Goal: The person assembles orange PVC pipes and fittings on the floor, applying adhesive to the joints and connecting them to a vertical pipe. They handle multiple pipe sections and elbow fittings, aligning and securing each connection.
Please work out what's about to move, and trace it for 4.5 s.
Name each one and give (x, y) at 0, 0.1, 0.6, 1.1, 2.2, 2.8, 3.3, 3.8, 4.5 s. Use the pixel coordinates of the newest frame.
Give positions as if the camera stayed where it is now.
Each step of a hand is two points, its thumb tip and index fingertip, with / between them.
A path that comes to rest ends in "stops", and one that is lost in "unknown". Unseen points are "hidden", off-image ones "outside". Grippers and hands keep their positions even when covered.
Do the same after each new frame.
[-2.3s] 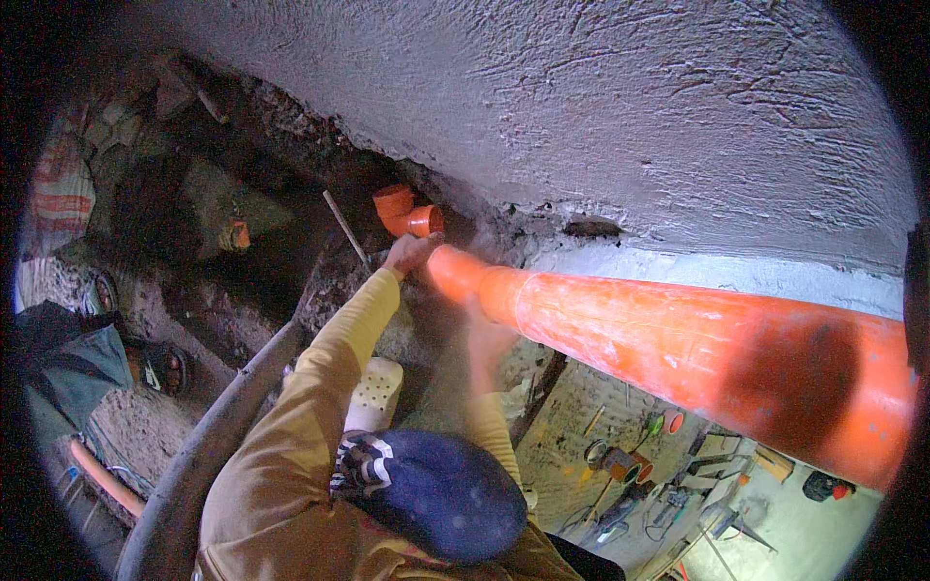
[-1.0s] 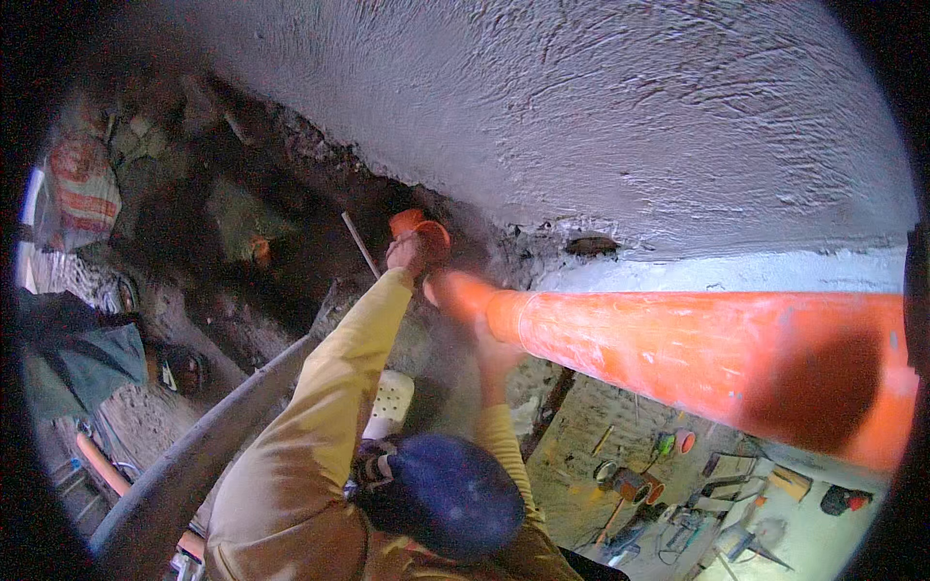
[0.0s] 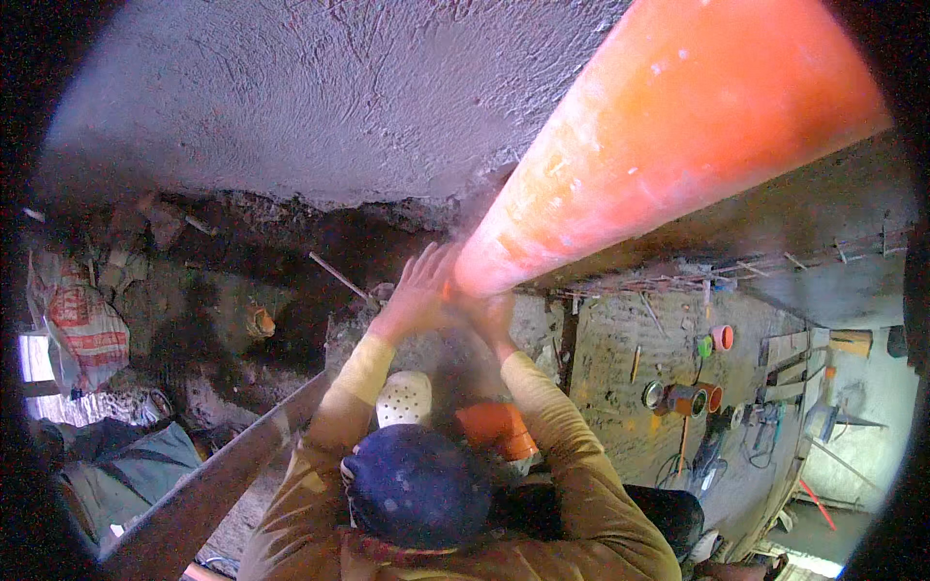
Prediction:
long orange PVC pipe: (639, 153) (618, 149) (624, 116) (601, 126) (647, 161) (642, 140) (609, 130) (631, 137) (555, 68)
orange double-elbow pipe assembly: (391, 257) (393, 258) (403, 265) (404, 273) (403, 255) (360, 282) (441, 349) stops
left hand: (459, 299)/(457, 248) (446, 289)/(448, 248) (438, 278)/(440, 256) (435, 284)/(439, 255) (445, 270)/(447, 253) (402, 294)/(402, 268) (466, 364)/(469, 338) (490, 300)/(474, 215) (479, 276)/(463, 221)
right hand: (454, 292)/(471, 278) (440, 287)/(459, 278) (436, 279)/(456, 267) (430, 278)/(449, 266) (447, 282)/(454, 271) (471, 294)/(488, 274) (454, 281)/(478, 277) (449, 289)/(465, 276) (467, 293)/(472, 276)

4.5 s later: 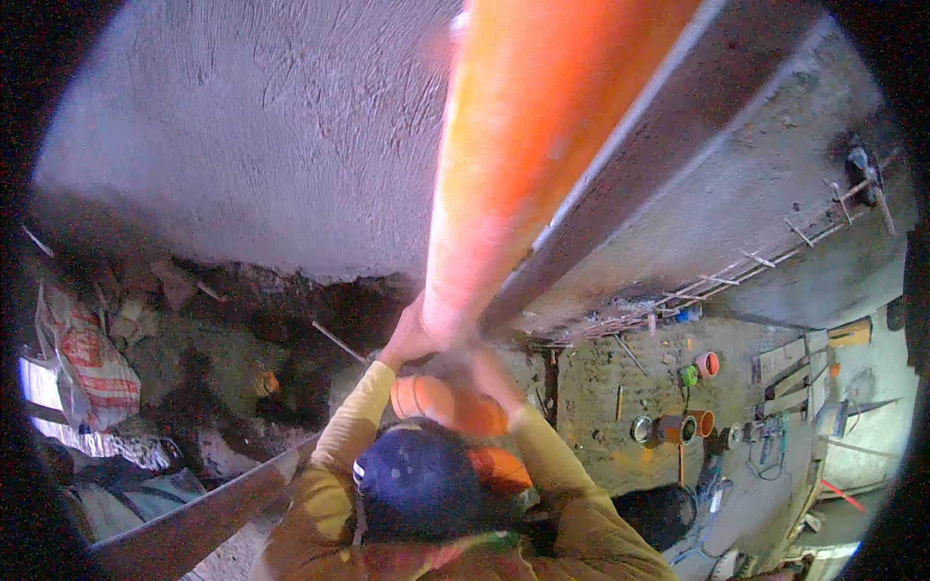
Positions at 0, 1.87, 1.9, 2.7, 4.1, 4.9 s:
long orange PVC pipe: (509, 145) (587, 23) (585, 26) (631, 260) (588, 187) (603, 210)
short straight orange pipe sleeve: hidden hidden hidden (463, 356) (443, 329) (458, 338)
left hand: (455, 338)/(439, 292) (445, 346)/(441, 301) (445, 345)/(442, 301) (454, 334)/(446, 320) (454, 323)/(452, 325) (454, 340)/(449, 339)
right hand: (450, 355)/(453, 340) (437, 339)/(451, 316) (438, 339)/(453, 316) (428, 346)/(444, 324) (430, 331)/(450, 312) (453, 331)/(481, 310)

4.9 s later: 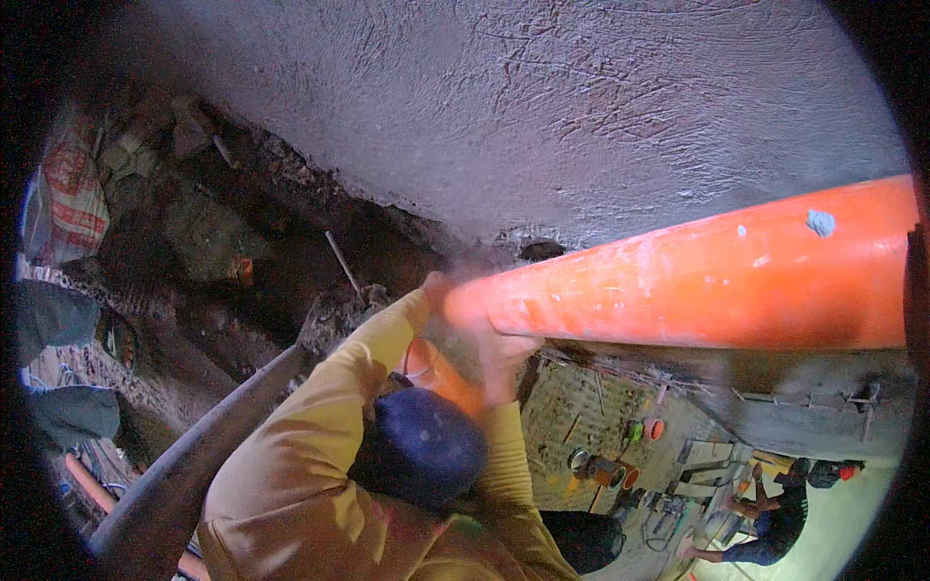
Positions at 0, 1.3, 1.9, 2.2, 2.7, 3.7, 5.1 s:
long orange PVC pipe: (690, 283) (575, 367) stops
short straight orange pipe sleeve: (468, 305) (425, 346) (418, 420) (478, 450) (530, 450) (566, 458) (511, 466)
orange double-elbow pipe assembly: (436, 376) (436, 376) (436, 376) (436, 376) (436, 376) (493, 376) (533, 414)
left hand: (463, 306)/(458, 302) (389, 276)/(392, 272) (402, 369)/(403, 361) (429, 387)/(423, 376) (418, 388)/(394, 367) (495, 386)/(467, 368) (521, 468)/(514, 449)
right hand: (488, 307)/(524, 300) (516, 333)/(532, 342) (514, 466)/(527, 394) (496, 503)/(533, 454) (543, 466)/(547, 450) (569, 480)/(584, 468) (600, 461)/(623, 439)

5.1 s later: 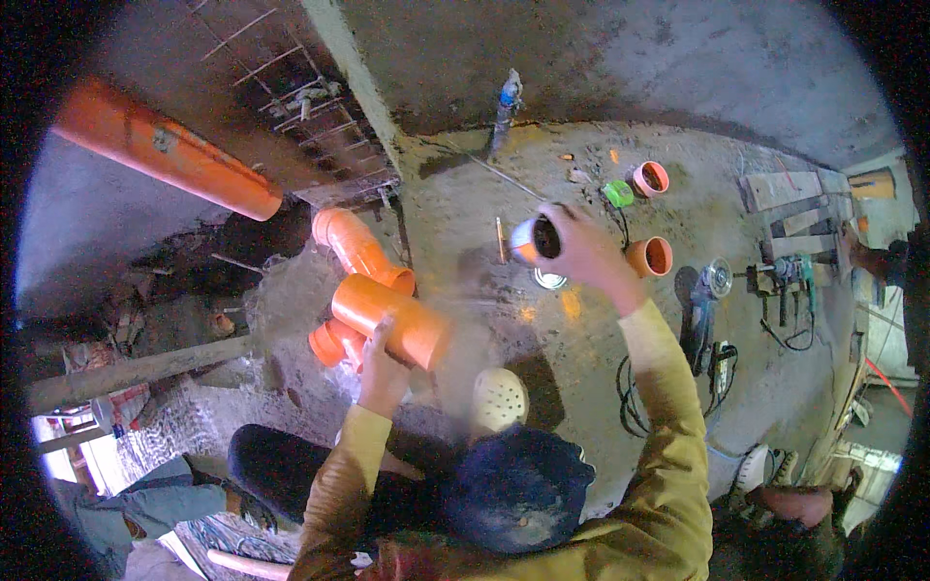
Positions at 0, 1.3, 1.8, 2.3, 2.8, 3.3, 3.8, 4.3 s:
short straight orange pipe sleeve: (391, 321) (333, 378) (234, 437) (227, 439) (254, 419) (296, 380) (324, 316) (364, 297)
orange double-elbow pipe assembly: (359, 251) (329, 280) (285, 374) (287, 385) stops
orange single elbow fitting: (336, 343) (336, 343) (336, 343) (343, 341) (268, 335) (277, 331) stops
open metal adhesive can: (538, 240) (450, 243) (450, 243) (450, 243) (450, 243) (428, 244) (468, 237) (467, 233)
left hand: (385, 315)/(397, 302) (336, 379)/(330, 368) (229, 458)/(233, 415) (258, 435)/(220, 444) (249, 426)/(253, 403) (308, 386)/(296, 367) (360, 341)/(313, 306) (346, 288)/(365, 275)
right hand: (536, 255)/(546, 206) (323, 294)/(341, 269) (301, 404)/(310, 386) (364, 347)/(358, 299) (283, 345)/(284, 305) (424, 239)/(421, 229) (482, 235)/(483, 226) (478, 245)/(474, 239)

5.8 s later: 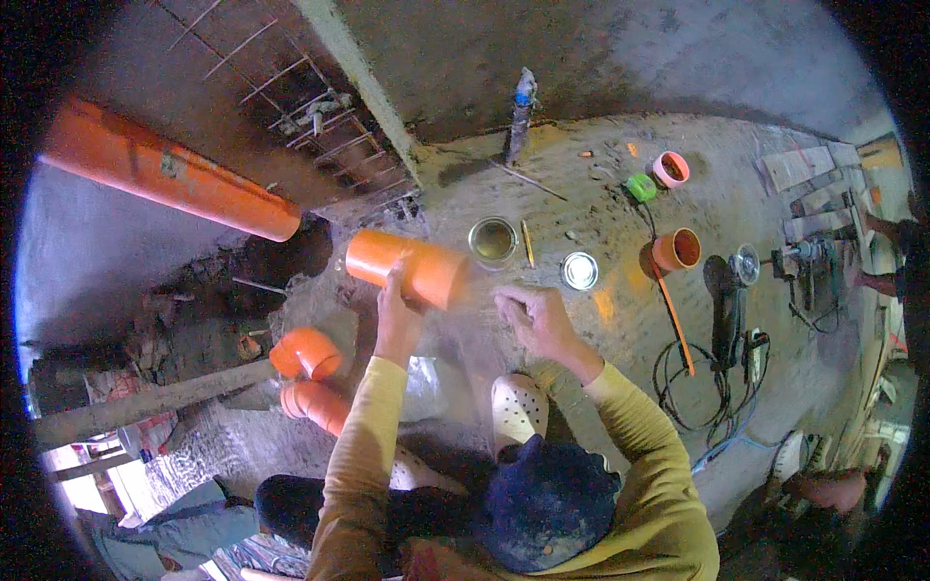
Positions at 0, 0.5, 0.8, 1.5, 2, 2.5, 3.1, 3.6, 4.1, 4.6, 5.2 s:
short straight orange pipe sleeve: (407, 269) (413, 276) (402, 279) (399, 289) (386, 278) (401, 273) (419, 251) (411, 250) (410, 253) (401, 257) (415, 276)
thin adhesive applicator: (481, 296) (483, 288) (479, 293) (470, 315) (498, 234) (509, 241) (474, 265) (469, 279) (478, 271) (473, 299) (479, 277)
left hand: (396, 264)/(411, 253) (393, 268)/(410, 258) (392, 272)/(405, 262) (392, 284)/(403, 272) (358, 272)/(382, 257) (364, 260)/(397, 249) (386, 243)/(418, 233) (381, 243)/(409, 233) (380, 247)/(404, 236) (370, 252)/(395, 238) (382, 262)/(413, 260)
right hand: (504, 300)/(496, 288) (493, 309)/(485, 293) (507, 314)/(494, 291) (490, 322)/(488, 306) (511, 256)/(505, 242) (535, 245)/(530, 237) (498, 281)/(494, 268) (486, 290)/(482, 279) (506, 289)/(493, 266) (495, 301)/(489, 287) (501, 295)/(490, 279)

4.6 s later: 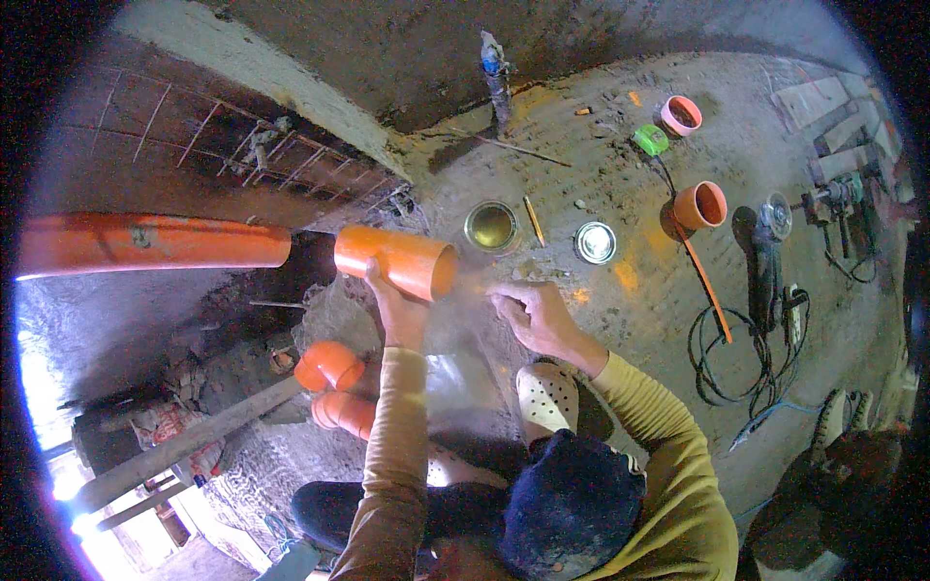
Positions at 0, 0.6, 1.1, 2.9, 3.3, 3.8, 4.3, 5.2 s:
long orange PVC pipe: (150, 243) (150, 243) (150, 243) (150, 243) (150, 243) (150, 243) (150, 243) (173, 263)
short straight orange pipe sleeve: (395, 261) (414, 278) (404, 289) (393, 288) stops
open metal adhesive can: (491, 227) (491, 227) (491, 227) (491, 227) (491, 227) (491, 227) (471, 296) (384, 348)
thin adhesive applicator: (478, 293) (480, 270) (461, 295) (529, 275) (508, 231) (491, 217) (473, 278) (399, 341)
left hand: (365, 260)/(392, 239) (380, 268)/(416, 257) (373, 276)/(405, 264) (407, 287)/(374, 274) (390, 299)/(400, 291) (514, 266)/(465, 228) (494, 311)/(449, 276) (251, 244)/(214, 213)
right hand: (501, 292)/(493, 278) (507, 285)/(492, 271) (488, 302)/(474, 284) (556, 285)/(550, 280) (548, 245)/(543, 233) (514, 213)/(506, 208) (485, 271)/(482, 269) (412, 344)/(417, 337)

